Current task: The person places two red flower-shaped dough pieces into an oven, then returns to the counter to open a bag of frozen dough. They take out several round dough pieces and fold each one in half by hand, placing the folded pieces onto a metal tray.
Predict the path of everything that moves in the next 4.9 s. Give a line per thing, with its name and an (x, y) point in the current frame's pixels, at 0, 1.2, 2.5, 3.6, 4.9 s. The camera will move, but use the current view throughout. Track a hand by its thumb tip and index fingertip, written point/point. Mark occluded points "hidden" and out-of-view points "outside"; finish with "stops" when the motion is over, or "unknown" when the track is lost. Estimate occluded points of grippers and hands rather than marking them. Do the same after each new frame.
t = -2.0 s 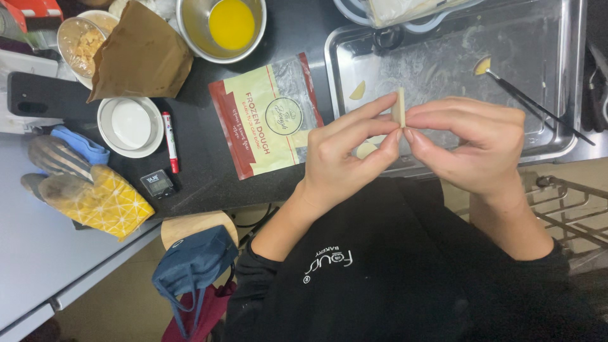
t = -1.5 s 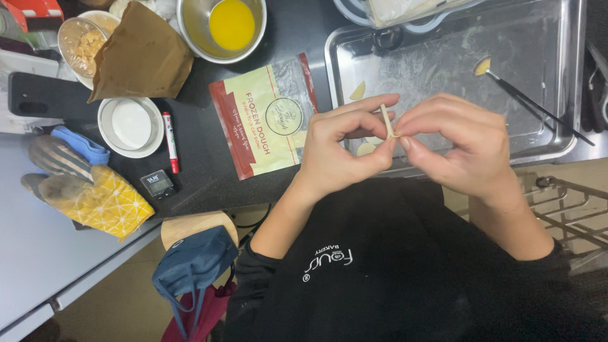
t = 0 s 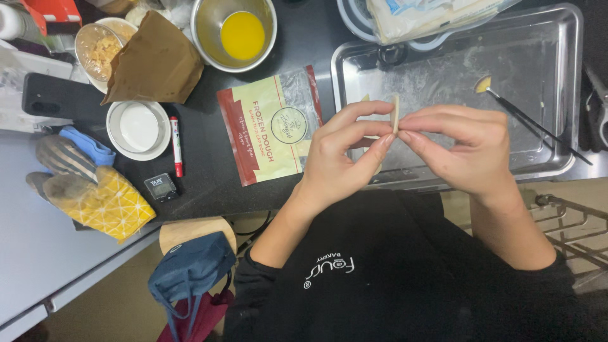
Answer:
round dough piece: (397, 114) (391, 119) (416, 111) (395, 131) (401, 133)
round dough piece: (395, 114) (389, 119) (414, 112) (392, 131) (397, 133)
round dough piece: (393, 114) (389, 118) (376, 150) stops
left hand: (390, 138)/(393, 129) (388, 143)/(384, 137) (366, 138)/(364, 141) (391, 153)/(389, 145) (398, 154)/(387, 144)
right hand: (406, 132)/(405, 122) (402, 133)/(401, 124) (433, 105)/(430, 103) (404, 145)/(405, 136) (404, 149)/(406, 139)

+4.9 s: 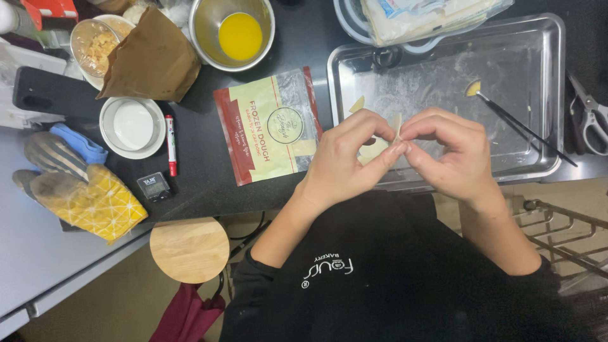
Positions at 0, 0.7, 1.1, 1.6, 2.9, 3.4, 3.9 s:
round dough piece: (400, 128) (410, 117) (380, 150) (389, 152) (392, 156) (369, 142) (352, 138)
round dough piece: (396, 128) (345, 129) (363, 153) hidden (360, 141) (366, 140) (351, 138)
round dough piece: (373, 150) (373, 150) (373, 150) (381, 149) (390, 156) (368, 142) (352, 139)
left hand: (398, 149)/(387, 138) (334, 127)/(336, 130) (363, 160)/(359, 154) (369, 152)/(367, 134) (355, 122)/(361, 127) (349, 121)/(363, 126) (336, 118)/(348, 124)
right hand: (402, 145)/(405, 135) (423, 114)/(420, 112) (379, 159)/(382, 141) (385, 159)/(394, 146) (392, 160)/(395, 153) (360, 148)/(368, 124) (355, 149)/(354, 126)

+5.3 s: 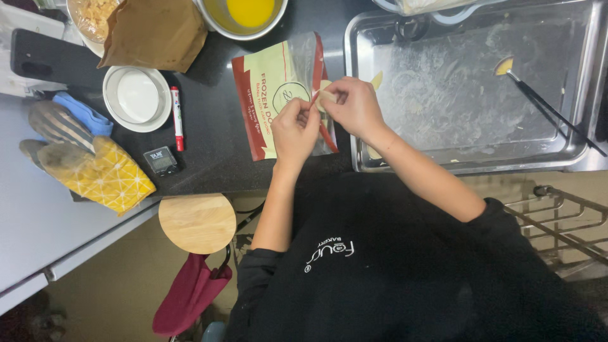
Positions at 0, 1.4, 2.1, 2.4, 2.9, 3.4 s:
frozen dough bag: (282, 97) (291, 84) (298, 91) stops
thick round dough piece: hidden hidden (399, 116) (412, 114) (401, 115) (398, 123)
left hand: (315, 105)/(310, 109) (314, 91)/(305, 92) (394, 130)/(393, 123) (403, 135)/(402, 132) (399, 138)/(393, 131) (395, 145)/(391, 139)
right hand: (324, 100)/(327, 94) (375, 149)/(373, 133) (398, 139)/(403, 125) (418, 135)/(421, 124) (406, 131)/(407, 124) (410, 138)/(408, 129)

